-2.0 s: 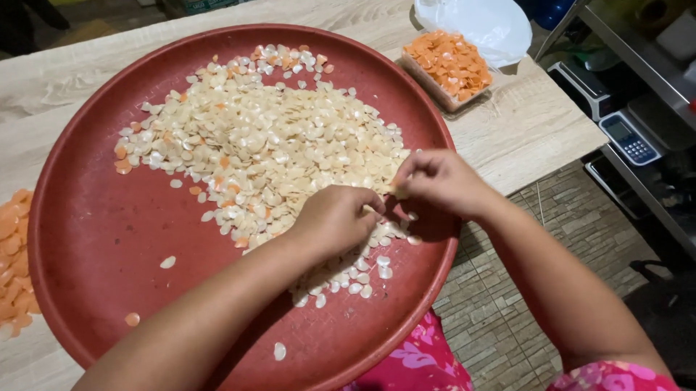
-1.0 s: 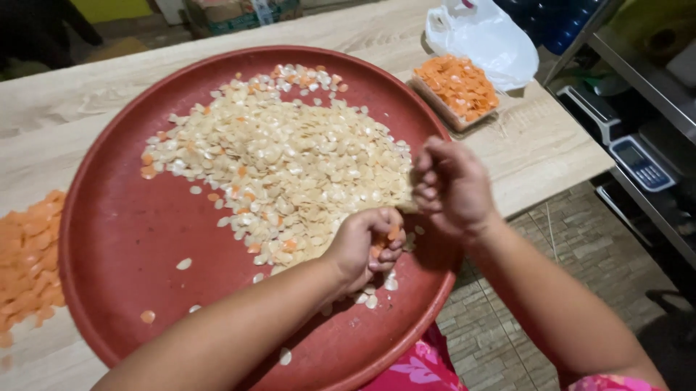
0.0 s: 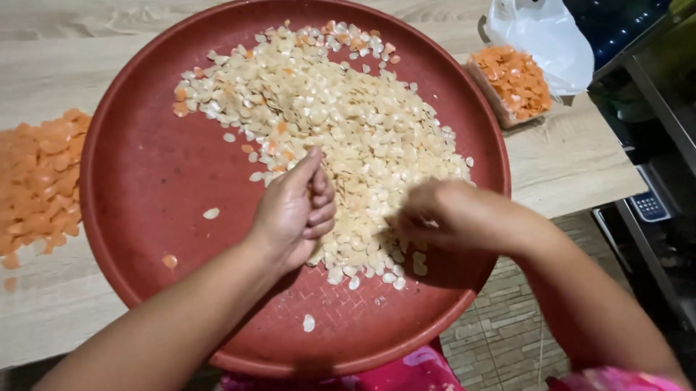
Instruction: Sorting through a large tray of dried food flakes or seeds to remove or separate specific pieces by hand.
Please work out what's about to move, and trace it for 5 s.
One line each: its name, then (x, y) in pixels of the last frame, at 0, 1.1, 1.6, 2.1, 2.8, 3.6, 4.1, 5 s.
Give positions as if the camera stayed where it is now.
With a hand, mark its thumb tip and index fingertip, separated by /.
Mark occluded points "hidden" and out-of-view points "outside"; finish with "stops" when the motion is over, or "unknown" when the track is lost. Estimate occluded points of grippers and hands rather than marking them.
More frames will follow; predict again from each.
left hand: (311, 146)/(317, 188) (187, 167)/(196, 170) (64, 154)/(41, 165) (237, 115)/(232, 111) (285, 136)/(297, 128) (280, 156)/(280, 148) (288, 136)/(287, 126) (265, 109)/(268, 119)
right hand: (413, 238)/(413, 234) (306, 164)/(304, 154) (340, 212)/(329, 211) (323, 180)/(310, 150) (390, 123)/(383, 104) (369, 135)/(369, 122) (375, 148)/(376, 133) (385, 98)/(377, 93)

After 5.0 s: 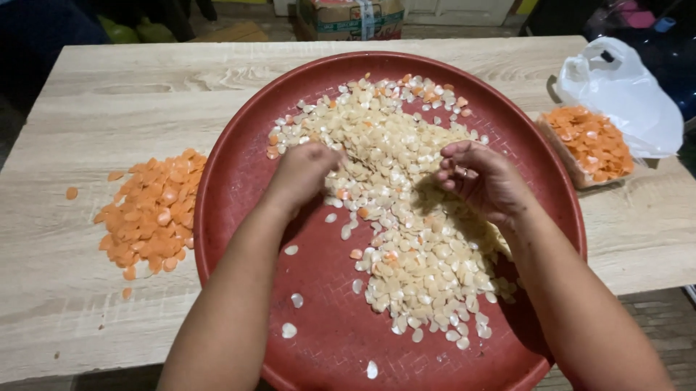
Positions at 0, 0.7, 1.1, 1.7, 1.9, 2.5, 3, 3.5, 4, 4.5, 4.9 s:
left hand: (341, 161)/(341, 169) (350, 203)/(343, 200) (350, 191)/(350, 195) (352, 195)/(344, 194) (344, 204)/(342, 201) (344, 198)/(342, 197) (339, 158)/(344, 168) (358, 271)/(354, 255) (352, 197)/(347, 193) (338, 173)/(333, 169) (368, 216)/(374, 214)
right hand: (453, 156)/(445, 151) (372, 225)/(371, 215) (379, 220)/(381, 213) (424, 173)/(416, 180) (400, 249)/(395, 246) (393, 258)/(392, 256) (388, 222)/(383, 224) (382, 244)/(381, 239) (391, 253)/(388, 252) (426, 234)/(415, 227) (399, 269)/(394, 263)

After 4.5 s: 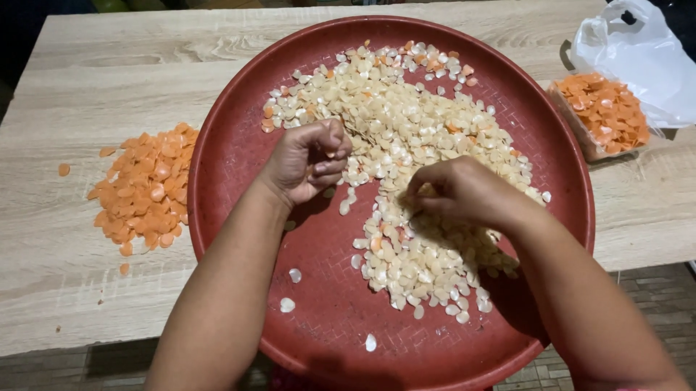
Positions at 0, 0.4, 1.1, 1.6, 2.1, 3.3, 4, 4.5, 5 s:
left hand: (335, 143)/(330, 139) (367, 188)/(373, 187) (386, 243)/(388, 238) (348, 127)/(342, 130) (340, 126)/(341, 134) (376, 230)/(382, 221) (367, 220)/(363, 216) (364, 217)/(361, 210) (326, 131)/(337, 136)
right hand: (427, 208)/(416, 200) (398, 243)/(393, 237) (448, 177)/(441, 168) (413, 247)/(412, 245) (409, 221)/(403, 218) (427, 239)/(425, 243) (433, 220)/(429, 219) (426, 230)/(422, 225) (419, 236)/(416, 230)

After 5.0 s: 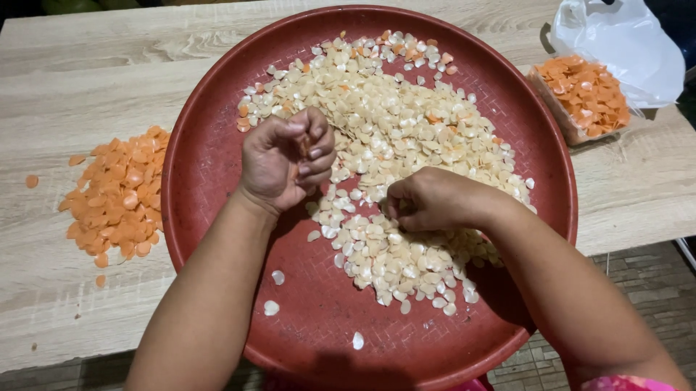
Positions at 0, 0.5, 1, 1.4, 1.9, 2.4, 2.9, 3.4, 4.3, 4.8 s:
left hand: (300, 129)/(311, 133) (376, 191)/(381, 173) (365, 232)/(364, 231) (367, 190)/(370, 162) (383, 219)/(388, 213) (380, 210)/(383, 203) (358, 176)/(362, 166) (381, 158)/(386, 150) (373, 156)/(374, 154) (373, 161)/(371, 168)
right hand: (403, 230)/(400, 224) (472, 142)/(454, 120) (424, 200)/(410, 195) (427, 211)/(418, 194) (529, 108)/(530, 100) (439, 138)/(432, 134) (428, 154)/(418, 142) (399, 176)/(394, 160) (434, 182)/(428, 173) (437, 190)/(432, 184)

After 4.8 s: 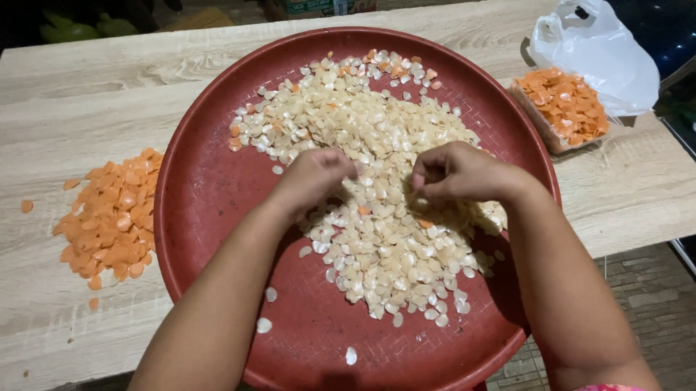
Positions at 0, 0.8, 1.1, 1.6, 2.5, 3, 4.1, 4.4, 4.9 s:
handful of orange flakes: hidden hidden (317, 175) hidden hidden hidden hidden hidden (285, 157)
left hand: (361, 173)/(360, 180) (347, 167)/(346, 167) (322, 144)/(328, 160) (297, 124)/(313, 131) (333, 185)/(345, 175) (346, 219)/(364, 213) (332, 187)/(332, 179) (337, 194)/(333, 190) (276, 129)/(290, 134)
right hand: (425, 199)/(420, 193) (435, 204)/(435, 200) (424, 236)/(428, 222) (439, 187)/(431, 190) (407, 152)/(405, 145) (383, 168)/(379, 152) (353, 180)/(346, 177) (350, 185)/(349, 181) (397, 113)/(381, 121)

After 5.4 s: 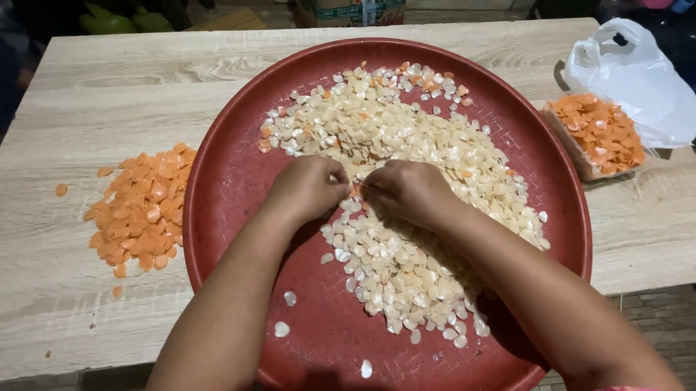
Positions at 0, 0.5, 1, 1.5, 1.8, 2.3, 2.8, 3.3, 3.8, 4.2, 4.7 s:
handful of orange flakes: hidden hidden hidden (315, 173) (321, 175) (323, 176) (359, 198) (365, 207) (371, 217) stops
left hand: (347, 191)/(346, 187) (348, 199)/(340, 197) (342, 182)/(336, 186) (330, 146)/(339, 162) (324, 132)/(352, 163) (305, 123)/(358, 158) (324, 142)/(393, 178) (341, 160)/(396, 192) (349, 150)/(400, 200) (352, 152)/(411, 195) (358, 153)/(412, 202)
right hand: (370, 196)/(366, 183) (359, 200)/(364, 193) (366, 185)/(364, 184) (486, 126)/(485, 124) (477, 177)/(475, 166) (470, 167)/(470, 168) (377, 198)/(377, 185) (368, 222)/(368, 214) (393, 216)/(392, 213) (383, 211)/(377, 204) (387, 217)/(385, 210)

